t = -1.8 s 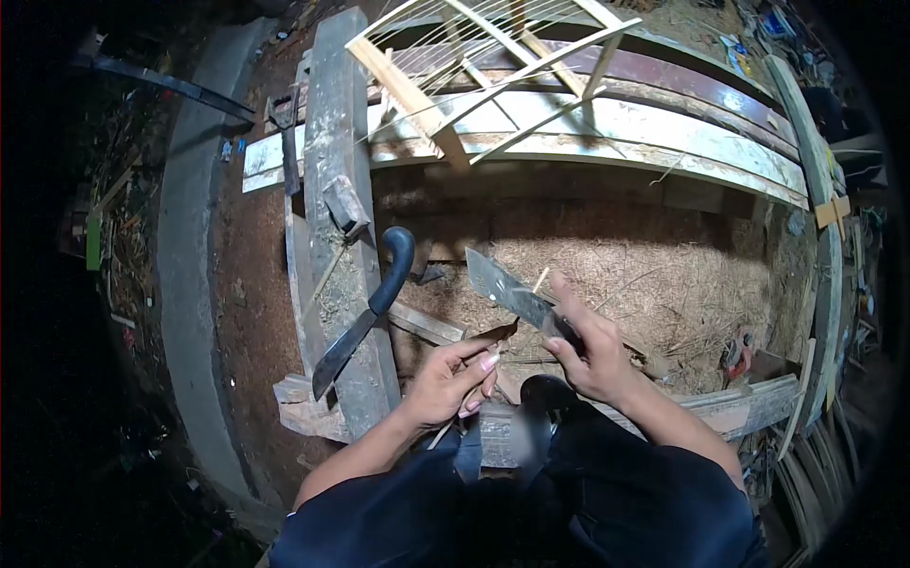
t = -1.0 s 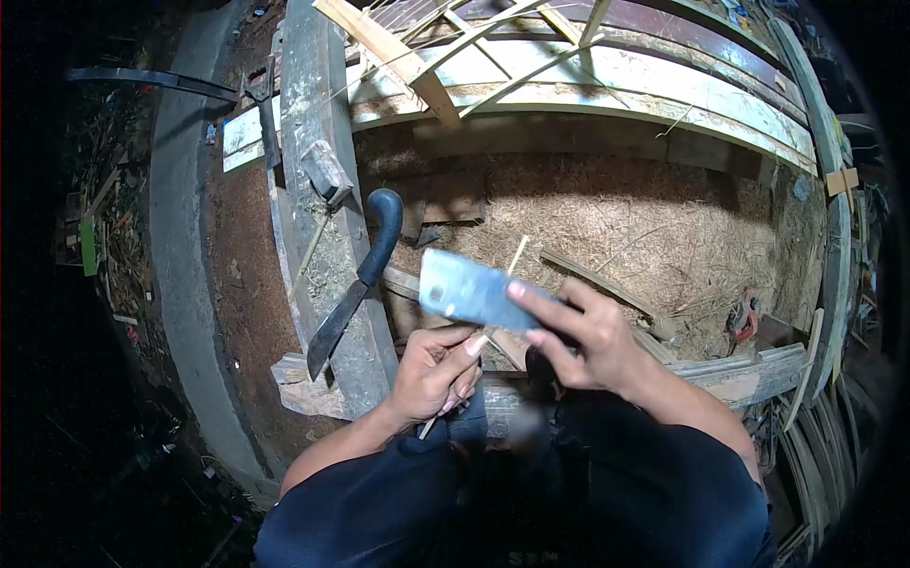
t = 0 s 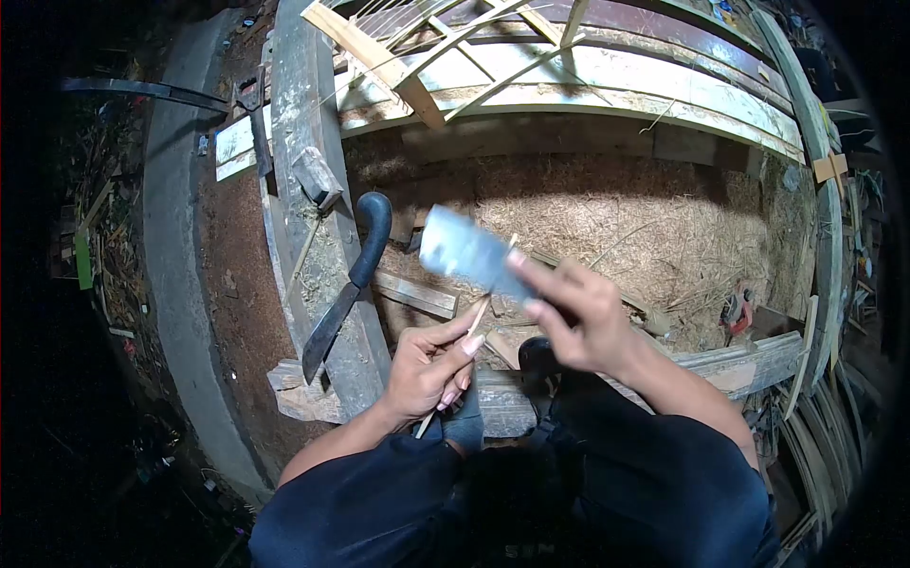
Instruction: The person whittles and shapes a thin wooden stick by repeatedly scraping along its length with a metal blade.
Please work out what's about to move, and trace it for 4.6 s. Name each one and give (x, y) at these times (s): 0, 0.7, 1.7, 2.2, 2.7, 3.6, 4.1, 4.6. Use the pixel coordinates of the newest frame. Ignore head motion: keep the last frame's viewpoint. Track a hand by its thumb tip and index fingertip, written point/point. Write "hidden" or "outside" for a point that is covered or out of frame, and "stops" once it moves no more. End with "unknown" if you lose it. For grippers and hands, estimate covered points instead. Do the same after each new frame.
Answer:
metal cleaver with black handle: (492, 264) (475, 302) (495, 250) (498, 255) (484, 286) (488, 268) (492, 254) (509, 238)
left hand: (475, 344)/(488, 338) (474, 341)/(480, 316) (479, 335)/(486, 338) (474, 328)/(488, 315) (476, 335)/(489, 312) (467, 329)/(486, 315) (468, 325)/(492, 324) (474, 325)/(493, 303)
right hand: (525, 313)/(517, 258) (519, 334)/(497, 288) (524, 310)/(509, 258) (529, 300)/(517, 249) stops

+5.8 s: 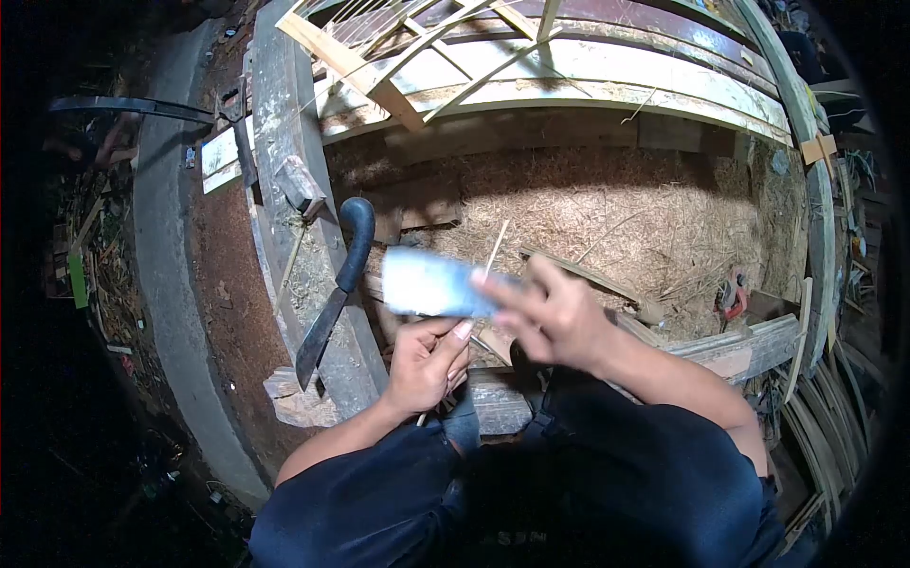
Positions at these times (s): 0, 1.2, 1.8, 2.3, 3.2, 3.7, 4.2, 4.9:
metal cleaver with black handle: (461, 290) (472, 283) (561, 234) (533, 250) (485, 303) (524, 225) (491, 265) (497, 272)
thin wooden stick: (464, 325) (466, 323) (456, 308) (460, 314) (458, 338) (462, 320) stops
left hand: (463, 330)/(480, 307) (470, 334)/(484, 305) (466, 308)/(470, 268) (467, 298)/(477, 267) (469, 322)/(474, 327) (475, 311)/(493, 294) (463, 316)/(479, 306) (477, 317)/(487, 302)
right hand: (496, 329)/(474, 292) (512, 310)/(493, 274) (586, 218)/(543, 257) (561, 245)/(525, 285) (521, 322)/(498, 285) (542, 268)/(536, 223) (523, 303)/(503, 269) (529, 304)/(512, 260)

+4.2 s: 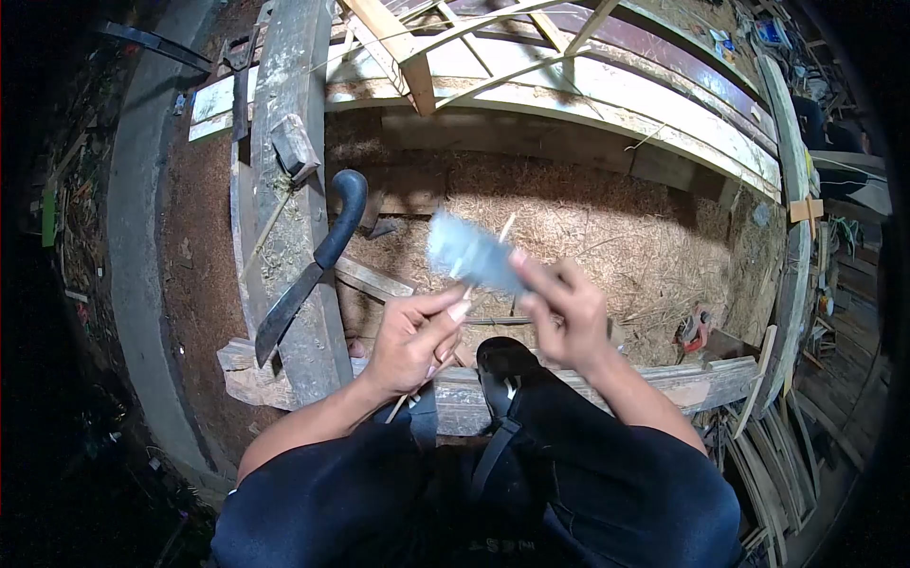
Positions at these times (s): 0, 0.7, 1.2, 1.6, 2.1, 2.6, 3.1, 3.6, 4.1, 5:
metal cleaver with black handle: (493, 264) (500, 272) (552, 220) (547, 229) (545, 228) (485, 280) (471, 307) (463, 303) (468, 293) (506, 237)
thin wooden stick: (455, 314) (459, 311) (472, 325) (465, 322) (453, 306) (459, 316) (456, 341) (455, 336) (457, 328) (462, 315)
left hand: (458, 312)/(475, 304) (473, 315)/(483, 301) (475, 339)/(487, 298) (470, 327)/(484, 292) (450, 314)/(468, 280) (459, 318)/(480, 304) (465, 322)/(476, 308) (462, 327)/(475, 303) (463, 315)/(467, 298) (475, 322)/(482, 304)
right hand: (518, 308)/(506, 270) (525, 310)/(519, 263) (565, 267)/(572, 220) (555, 273)/(598, 236) (555, 275)/(598, 238) (515, 324)/(527, 294) (514, 336)/(521, 308) (508, 333)/(515, 310) (514, 323)/(525, 301) (532, 286)/(544, 264)

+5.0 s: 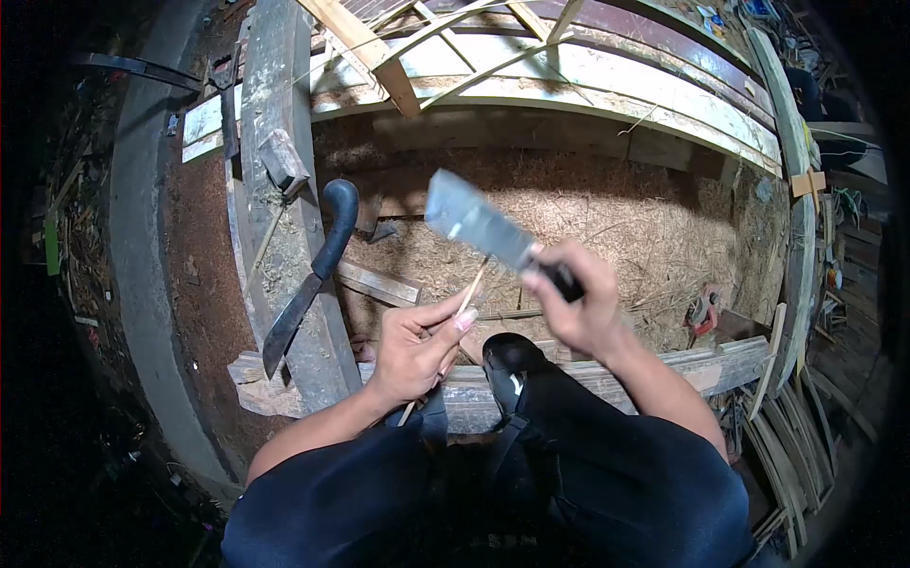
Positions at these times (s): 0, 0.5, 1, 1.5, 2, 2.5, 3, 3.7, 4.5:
metal cleaver with black handle: (495, 236) (482, 250) (488, 241) (488, 240) (483, 246) (478, 251) (475, 254) (472, 265) (443, 307)
thin wooden stick: (456, 318) (457, 315) (456, 315) (459, 319) (458, 321) (451, 325) (453, 325) (455, 328) (443, 337)
left hand: (470, 324)/(476, 305) (466, 314)/(479, 304) (467, 313)/(479, 306) (467, 318)/(481, 323) (467, 322)/(485, 312) (458, 319)/(479, 311) (459, 321)/(479, 301) (461, 320)/(486, 309) (452, 318)/(466, 310)
right hand: (525, 284)/(536, 261) (511, 298)/(521, 273) (520, 285)/(532, 256) (517, 292)/(527, 269) (515, 289)/(525, 264) (509, 299)/(522, 271) (508, 293)/(518, 264) (514, 303)/(522, 273) (494, 325)/(500, 305)

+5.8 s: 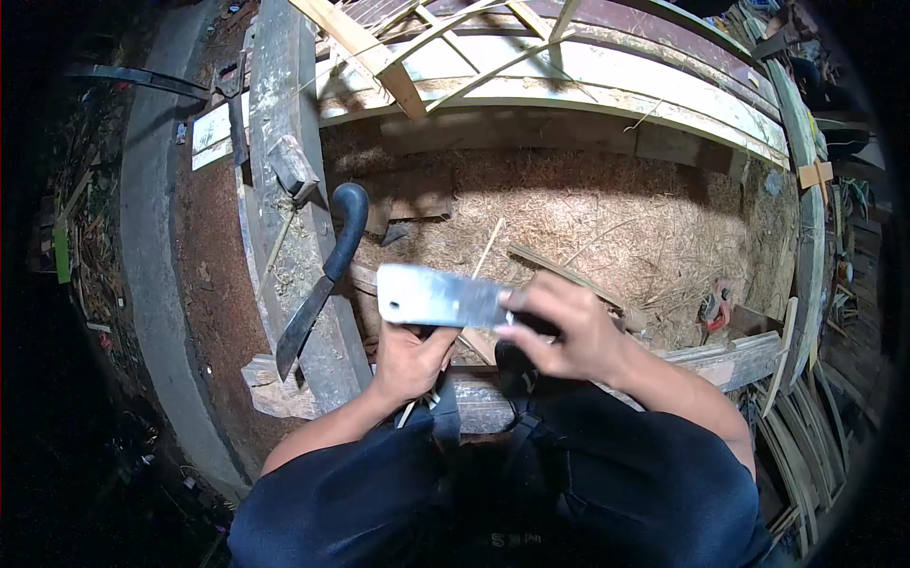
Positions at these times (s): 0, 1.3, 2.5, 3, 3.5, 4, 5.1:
metal cleaver with black handle: (459, 301) (457, 317) (470, 290) (474, 284) (474, 280) (483, 260) (470, 297)
left hand: (458, 309)/(466, 287) (462, 324)/(470, 300) (466, 322)/(474, 323) (462, 319)/(481, 324) (464, 322)/(486, 321) (466, 325)/(486, 331) (457, 315)/(477, 318)
right hand: (507, 329)/(515, 305) (511, 340)/(514, 316) (516, 317)/(529, 286) (517, 317)/(524, 291) (517, 311)/(527, 291) (524, 291)/(536, 269) (515, 332)/(523, 308)

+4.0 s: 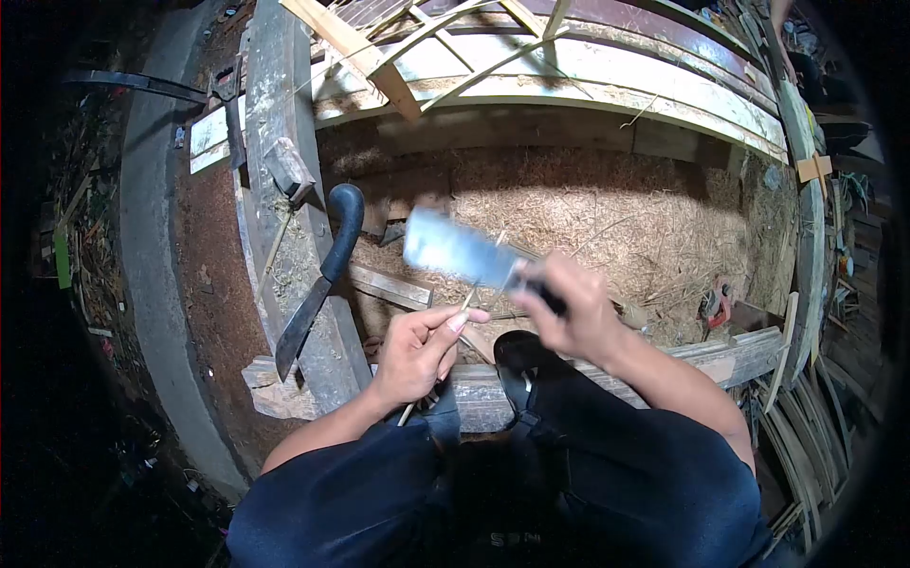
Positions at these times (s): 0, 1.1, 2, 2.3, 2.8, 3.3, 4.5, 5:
metal cleaver with black handle: (478, 258) (464, 295) (485, 255) (497, 237) (481, 252) (483, 249) (452, 299) (455, 268)
thin wooden stick: (456, 325) (451, 327) (454, 319) (457, 320) (450, 320) (450, 317) (429, 335) (437, 326)
left hand: (462, 323)/(482, 329) (452, 313)/(472, 316) (464, 320)/(479, 320) (462, 321)/(477, 326) (462, 319)/(470, 322) (464, 314)/(470, 292) (445, 322)/(450, 300) (444, 317)/(465, 314)
right hand: (518, 288)/(531, 266) (510, 330)/(518, 306) (520, 297)/(527, 273) (525, 280)/(533, 256) (513, 291)/(521, 270) (513, 296)/(521, 274) (494, 326)/(496, 293) (495, 305)/(497, 272)

